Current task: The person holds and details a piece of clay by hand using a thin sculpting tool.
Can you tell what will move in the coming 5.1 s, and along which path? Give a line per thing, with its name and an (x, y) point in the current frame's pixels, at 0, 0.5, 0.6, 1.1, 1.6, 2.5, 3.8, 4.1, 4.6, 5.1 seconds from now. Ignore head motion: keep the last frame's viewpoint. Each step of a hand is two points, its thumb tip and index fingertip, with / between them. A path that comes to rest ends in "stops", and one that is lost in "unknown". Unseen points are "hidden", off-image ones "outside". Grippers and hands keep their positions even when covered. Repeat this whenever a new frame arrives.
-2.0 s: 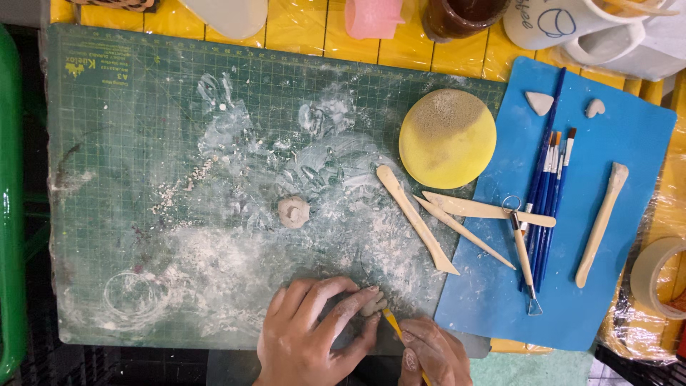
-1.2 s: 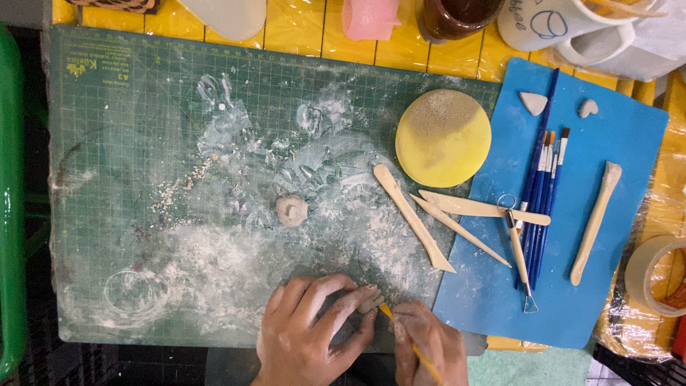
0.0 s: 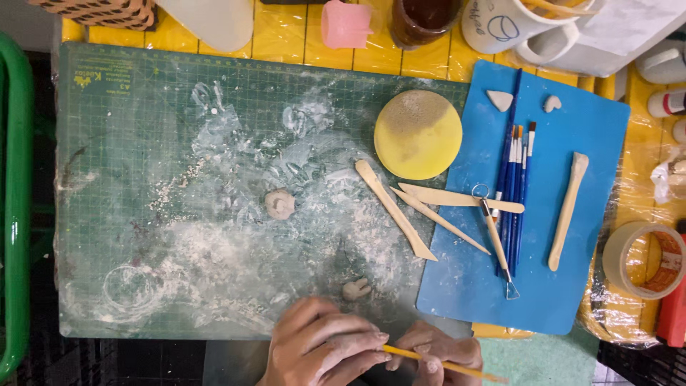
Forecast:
thin yellow sculpting tool: (437, 362) (411, 372) (427, 369) (427, 344) (419, 340) (432, 337) (416, 330) (418, 331) (412, 336) (442, 304)
left hand: (386, 356)/(378, 335) (366, 335)/(361, 329) (335, 315)/(335, 308) (342, 272)/(334, 263) (302, 276)/(325, 243) (354, 306)/(343, 278) (357, 310)/(357, 293) (354, 309)/(354, 296) (352, 307)/(353, 289) (353, 304)/(353, 287)
right hand: (430, 356)/(415, 357) (419, 380)/(415, 369) (432, 362)/(404, 354) (418, 332)/(425, 328) (408, 324)/(418, 327) (424, 321)/(435, 324) (415, 320)/(426, 324) (417, 320)/(430, 331) (408, 326)/(422, 339) (441, 303)/(445, 304)

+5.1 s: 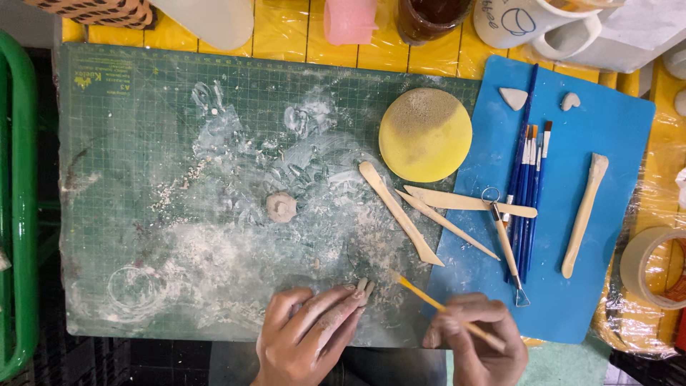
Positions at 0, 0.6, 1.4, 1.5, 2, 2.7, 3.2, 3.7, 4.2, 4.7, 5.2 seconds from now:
thin yellow sculpting tool: (449, 312) (417, 342) (432, 322) (429, 320) (417, 338) (443, 317) (437, 314) (414, 322) (401, 327) (382, 329) (376, 338)
small bunny-shaped gray clay piece: (362, 292) (361, 290) (359, 288) (360, 289) (359, 288) (362, 294) (360, 285) (355, 286) stops
left hand: (357, 310)/(356, 293) (358, 309)/(357, 302) (353, 310)/(354, 303) (353, 313)/(353, 299) (355, 310)/(354, 300) (321, 285)/(318, 270) (375, 298)/(366, 295) (364, 313)/(349, 292) (346, 309)/(348, 294) stops
right hand: (448, 311)/(452, 312) (424, 334)/(416, 332) (419, 313)/(428, 306) (414, 313)/(424, 301) (404, 335)/(412, 324) (437, 310)/(445, 305) (429, 305)/(439, 300) (408, 317)/(417, 309) (398, 328)/(406, 320) (376, 335)/(384, 323) (372, 341)/(378, 331)

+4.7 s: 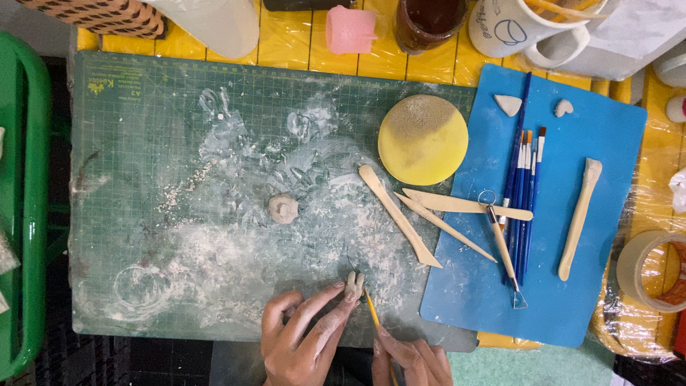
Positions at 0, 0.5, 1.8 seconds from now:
right hand: (377, 344)/(385, 332) (373, 350)/(379, 340) (394, 346)/(400, 346)

